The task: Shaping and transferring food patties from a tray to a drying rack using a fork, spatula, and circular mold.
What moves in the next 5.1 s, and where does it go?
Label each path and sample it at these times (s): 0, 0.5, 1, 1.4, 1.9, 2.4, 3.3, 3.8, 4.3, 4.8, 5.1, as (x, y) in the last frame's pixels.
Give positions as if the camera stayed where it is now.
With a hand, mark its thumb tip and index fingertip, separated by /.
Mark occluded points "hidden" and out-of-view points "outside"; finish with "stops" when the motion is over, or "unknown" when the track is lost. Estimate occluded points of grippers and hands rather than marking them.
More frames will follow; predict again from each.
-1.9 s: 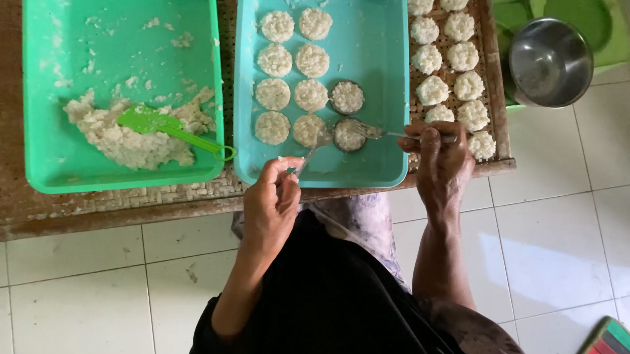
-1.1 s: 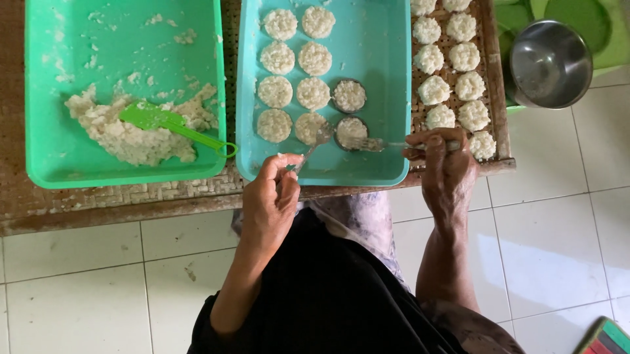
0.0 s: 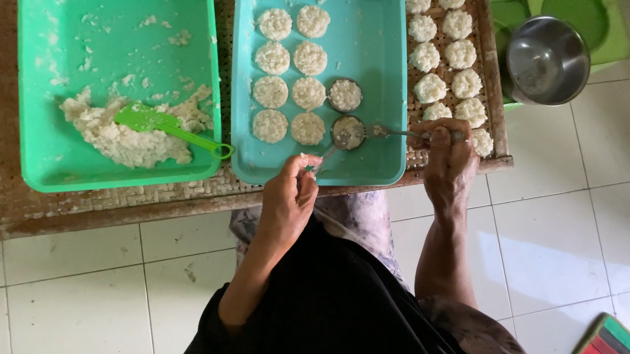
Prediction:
metal fork: (327, 155) (319, 156) (306, 153) (300, 153) (298, 154) (294, 154) (303, 156) (308, 157) stops
metal fork: (400, 133) (403, 123) (402, 135) (399, 138) (388, 138) (395, 137) (411, 130) (394, 128) (397, 133) (399, 134) (402, 138)
left hand: (308, 177)/(317, 161) (301, 178)/(310, 163) (287, 177)/(298, 162) (280, 176)/(291, 159) (279, 177)/(289, 162) (273, 178)/(284, 162) (285, 181)/(295, 165) (288, 181)/(299, 164) stops
right hand: (444, 125)/(429, 127) (446, 123)/(429, 124) (437, 131)/(424, 132) (442, 129)/(425, 130) (428, 131)/(411, 135) (437, 132)/(421, 131) (448, 132)/(434, 129) (425, 130)/(414, 131) (434, 134)/(421, 136) (435, 136)/(422, 134) (444, 141)/(431, 142)

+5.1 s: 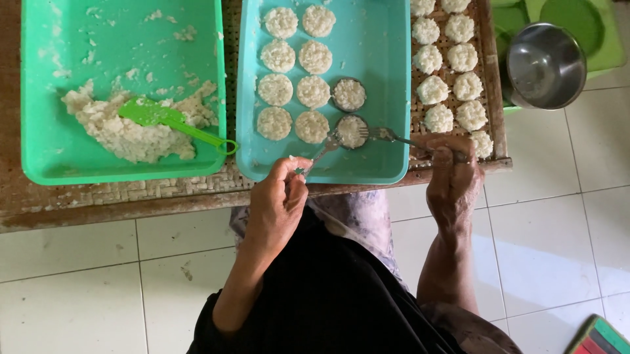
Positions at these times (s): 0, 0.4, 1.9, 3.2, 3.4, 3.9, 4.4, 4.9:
metal fork: (318, 154) (319, 154) (129, 98) (131, 98) (131, 95) (137, 88) (142, 89) (150, 90)
metal fork: (408, 142) (410, 146) (120, 155) (130, 150) (132, 149) (136, 142) (141, 140) (149, 137)
metal ring mold: (351, 131) (351, 131) (351, 131) (364, 132) (374, 107) (372, 54) (366, 54) (366, 54)
left hand: (296, 180)/(307, 165) (295, 179)/(305, 163) (144, 152)/(154, 152) (148, 145)/(164, 135) (151, 144)/(166, 134) (156, 141)/(172, 133) (160, 139)/(175, 131) (166, 135)/(181, 133)
right hand: (450, 146)/(437, 146) (444, 147)/(430, 146) (380, 140)/(389, 101) (379, 123)/(379, 108) (388, 93)/(393, 85) (385, 41)/(384, 39) (381, 47)/(378, 33) (351, 106)/(364, 74)

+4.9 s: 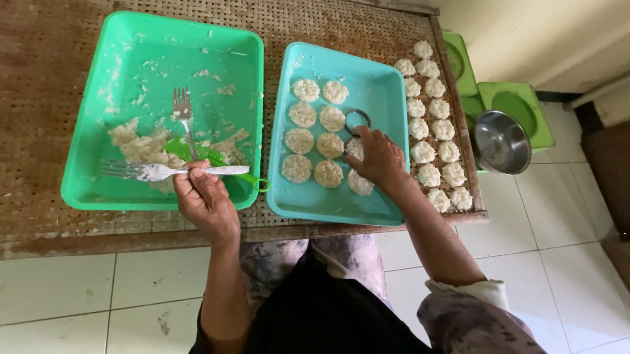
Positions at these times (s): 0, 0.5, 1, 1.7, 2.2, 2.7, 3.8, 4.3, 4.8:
metal fork: (188, 130) (186, 127) (186, 127) (188, 129) (186, 127) (186, 127) (54, 147) (49, 148) (60, 144)
metal fork: (177, 171) (175, 170) (177, 170) (177, 170) (175, 170) (175, 176) (79, 198) (74, 194) (86, 191)
metal ring mold: (356, 150) (356, 147) (356, 147) (357, 145) (385, 133) (364, 89) (357, 90) stops
green spatula: (214, 159) (214, 159) (214, 159) (214, 159) (214, 159) (214, 159) (199, 159) (247, 115) (230, 139)
left hand: (194, 170)/(207, 170) (193, 169)/(205, 165) (194, 170)/(206, 166) (194, 169)/(208, 166) (193, 170)/(205, 167) (193, 175)/(206, 173) (99, 188)/(107, 175) (90, 187)/(103, 175) (101, 185)/(113, 175)
right hand: (346, 158)/(357, 134) (345, 158)/(356, 130) (346, 155)/(357, 127) (346, 154)/(356, 131) (377, 140)/(383, 139) (367, 102)/(376, 96) (238, 180)/(216, 161) (274, 109)/(262, 101) (241, 139)/(242, 131)

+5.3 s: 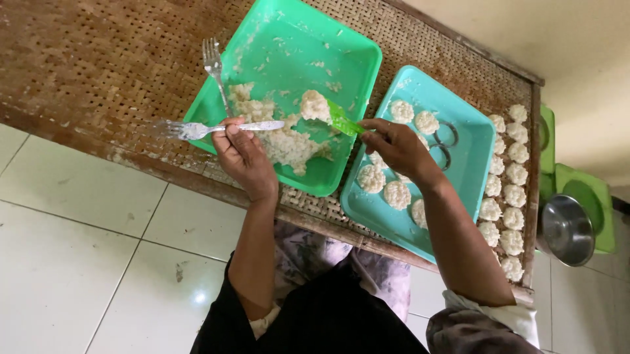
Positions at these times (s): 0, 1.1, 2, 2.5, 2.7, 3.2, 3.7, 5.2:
green spatula: (346, 123) (477, 139) (480, 141) (480, 138) (472, 142) (471, 144) (473, 144) (331, 149)
right hand: (366, 137)/(359, 127) (486, 162)/(488, 155) (491, 162)/(491, 156) (493, 160)/(491, 154) (485, 163)/(485, 156) (487, 164)/(485, 158) (492, 161)/(490, 156) (348, 157)/(345, 150)

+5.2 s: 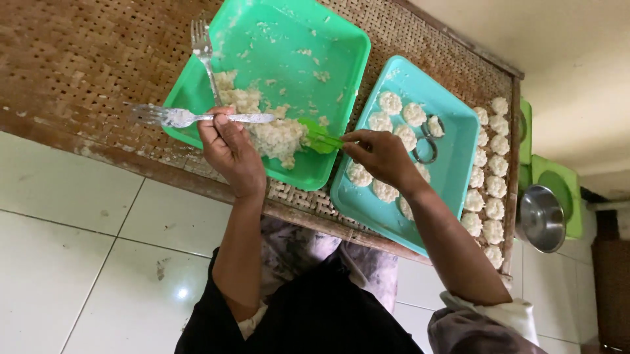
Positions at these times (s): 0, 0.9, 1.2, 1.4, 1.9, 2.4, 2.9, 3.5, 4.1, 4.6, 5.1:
metal fork: (209, 69) (199, 75) (206, 73) (213, 74) (218, 74) (215, 75) (218, 71) (401, 143) (483, 163) (434, 146) (427, 153)
metal fork: (202, 117) (197, 124) (201, 123) (209, 120) (210, 121) (208, 122) (210, 115) (357, 169) (492, 190) (533, 184) (490, 165)
green spatula: (330, 141) (336, 129) (443, 136) (468, 156) (452, 164) (457, 163) (370, 154) (281, 144) stops
left hand: (218, 117)/(232, 111) (210, 123)/(220, 114) (215, 122)/(223, 113) (222, 122)/(227, 117) (224, 120)/(228, 117) (222, 121)/(226, 117) (216, 117)/(225, 108) (376, 178)/(382, 178) (466, 193)/(473, 178) (421, 156)/(429, 146) (414, 163)/(420, 153)
right hand: (346, 149)/(343, 142) (366, 138)/(357, 134) (471, 156)/(465, 147) (490, 188)/(493, 179) (474, 189)/(476, 181) (479, 189)/(479, 182) (397, 178)/(399, 169) (382, 205)/(375, 188) (511, 211)/(510, 204) (552, 211)/(537, 197) (509, 166)/(505, 160)

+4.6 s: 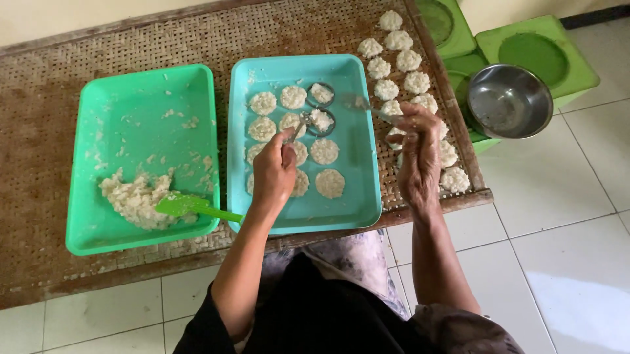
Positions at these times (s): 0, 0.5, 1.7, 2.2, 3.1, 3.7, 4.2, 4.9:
metal fork: (297, 131) (302, 138) (302, 134) (300, 136) (298, 139) (281, 133) (288, 141) (300, 145)
metal fork: (382, 114) (344, 118) (340, 113) (342, 113) (342, 115) (333, 122) (347, 112) (348, 123)
left hand: (290, 148)/(294, 133) (294, 156)/(299, 141) (292, 152)/(300, 140) (290, 152)/(298, 138) (289, 156)/(297, 143) (269, 156)/(278, 140) (276, 161)/(286, 146) (287, 163)/(297, 148)
right hand: (415, 130)/(401, 121) (362, 106)/(355, 103) (347, 114)/(341, 117) (350, 113)/(343, 115) (350, 111)/(343, 112) (339, 110)/(333, 117) (362, 100)/(351, 106) (367, 111)/(356, 117)

